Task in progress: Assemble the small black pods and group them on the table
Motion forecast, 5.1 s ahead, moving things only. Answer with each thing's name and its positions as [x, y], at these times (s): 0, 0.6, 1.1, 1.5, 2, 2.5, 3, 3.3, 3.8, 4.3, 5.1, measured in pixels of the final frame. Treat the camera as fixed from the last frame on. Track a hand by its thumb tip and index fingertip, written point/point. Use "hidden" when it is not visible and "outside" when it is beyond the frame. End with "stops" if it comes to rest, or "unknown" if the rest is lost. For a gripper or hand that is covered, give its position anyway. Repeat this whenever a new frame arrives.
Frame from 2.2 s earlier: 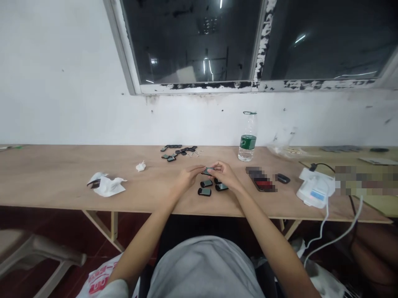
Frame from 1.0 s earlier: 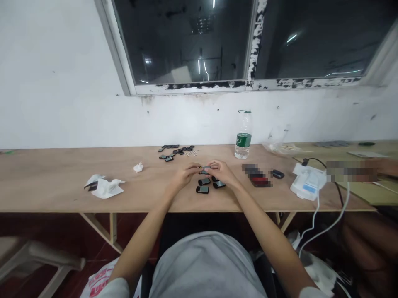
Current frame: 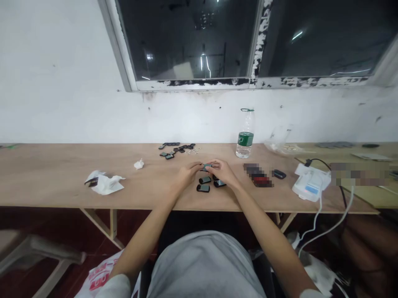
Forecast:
small black pod: [220, 183] [220, 183] [220, 183] [220, 183] [220, 183] [220, 183] [221, 186] [223, 186] [211, 171] [210, 170] [222, 182]
left hand: [196, 169]/[204, 168] [200, 169]/[203, 167] [175, 173]/[178, 170] [175, 181]/[178, 175] [182, 180]/[182, 174] [181, 174]/[179, 177] [181, 184]/[183, 179] [182, 182]/[182, 178] [207, 173]/[210, 169] [208, 172]/[207, 169] [188, 179]/[186, 173]
right hand: [204, 168]/[207, 165] [205, 166]/[206, 164] [208, 172]/[206, 167] [208, 174]/[205, 173] [224, 168]/[222, 165] [227, 177]/[227, 179] [221, 186]/[227, 185] [224, 188]/[228, 184] [212, 169]/[211, 167] [210, 169]/[208, 167] [222, 181]/[223, 182]

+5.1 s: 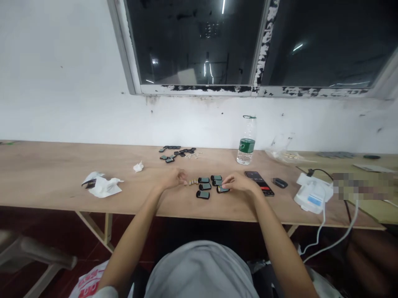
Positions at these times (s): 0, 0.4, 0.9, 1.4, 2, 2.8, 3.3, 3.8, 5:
small black pod: [203, 195] [203, 195] [202, 196] [204, 197] [206, 177] [205, 179] [209, 191] [208, 195] [208, 195]
left hand: [188, 184]/[186, 178] [185, 188]/[183, 183] [183, 187]/[184, 184] [187, 182]/[186, 181] [200, 176]/[203, 174] [203, 183]/[199, 175] [193, 177]/[191, 174] unknown
right hand: [222, 188]/[223, 189] [223, 188]/[224, 188] [207, 198]/[206, 203] [207, 202]/[206, 195] [208, 175]/[205, 174] [206, 177]/[203, 176] [211, 189]/[212, 188] [210, 189]/[211, 190] [208, 186]/[205, 184]

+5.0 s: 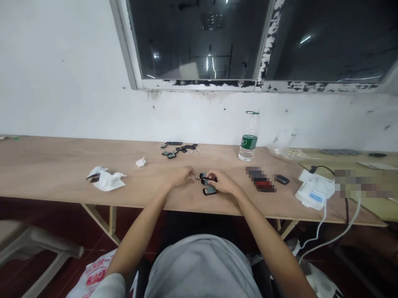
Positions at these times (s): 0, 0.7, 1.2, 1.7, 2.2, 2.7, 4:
small black pod: [206, 181] [206, 173] [206, 177] [206, 179] stops
small black pod: hidden hidden hidden hidden [220, 178] [219, 179] [211, 171]
left hand: [194, 179]/[194, 177] [204, 174]/[204, 174] [204, 181]/[202, 174] [212, 197]/[212, 194] [207, 192]/[208, 192] [194, 177]/[194, 174] [206, 173]/[208, 171]
right hand: [210, 182]/[206, 179] [208, 171]/[207, 169] [207, 176]/[204, 173] [209, 180]/[205, 183] [222, 174]/[220, 177] [219, 179]/[226, 183] [212, 169]/[210, 167]

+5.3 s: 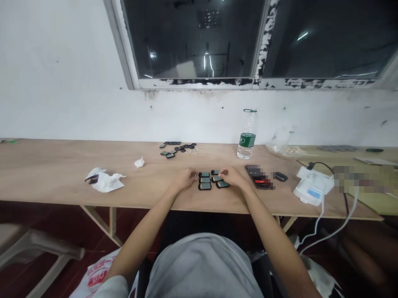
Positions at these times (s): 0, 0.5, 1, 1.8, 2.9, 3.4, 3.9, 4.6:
small black pod: [216, 172] [218, 173] [224, 172] [211, 170] [222, 172] hidden hidden hidden
left hand: [197, 178]/[198, 176] [196, 178]/[198, 177] [195, 178]/[196, 178] [205, 172]/[208, 171] [198, 177]/[199, 178] [197, 179]/[197, 179] [195, 177]/[197, 176] [203, 171]/[206, 168]
right hand: [220, 175]/[219, 176] [224, 176]/[217, 174] [227, 176]/[225, 173] [211, 171]/[209, 168] [225, 172]/[224, 171] [217, 172]/[213, 172] [206, 177]/[205, 175] [211, 168]/[211, 168]

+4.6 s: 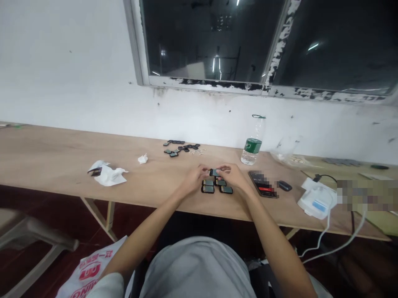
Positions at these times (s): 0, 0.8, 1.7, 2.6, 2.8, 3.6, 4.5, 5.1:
left hand: [208, 173]/[210, 170] [209, 179]/[208, 173] [205, 177]/[209, 175] [197, 178]/[195, 182] [197, 178]/[194, 181] [201, 174]/[200, 176] [204, 171]/[214, 169] [201, 169]/[205, 169]
right hand: [216, 171]/[216, 171] [212, 176]/[212, 173] [228, 172]/[225, 172] [227, 179]/[220, 177] [227, 179]/[221, 178] [226, 173]/[224, 171] [217, 170]/[217, 167] [221, 172]/[222, 169]

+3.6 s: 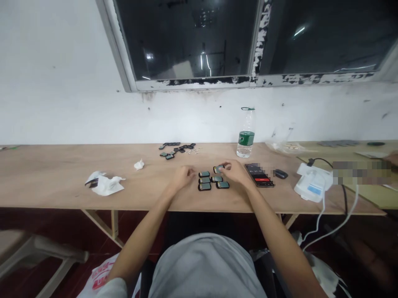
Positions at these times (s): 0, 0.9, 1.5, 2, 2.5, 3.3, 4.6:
small black pod: [216, 179] [216, 179] [216, 179] [216, 179] [216, 179] [207, 173] [211, 170]
left hand: [196, 173]/[195, 176] [197, 170]/[207, 166] [195, 168]/[200, 167] [188, 177]/[189, 175] [185, 179]/[189, 176] [200, 174]/[203, 174] [204, 172]/[209, 169]
right hand: [220, 169]/[218, 168] [209, 167]/[209, 164] [215, 169]/[215, 165] [223, 172]/[220, 170] [219, 177]/[223, 180] [211, 172]/[212, 171] [209, 169]/[210, 168]

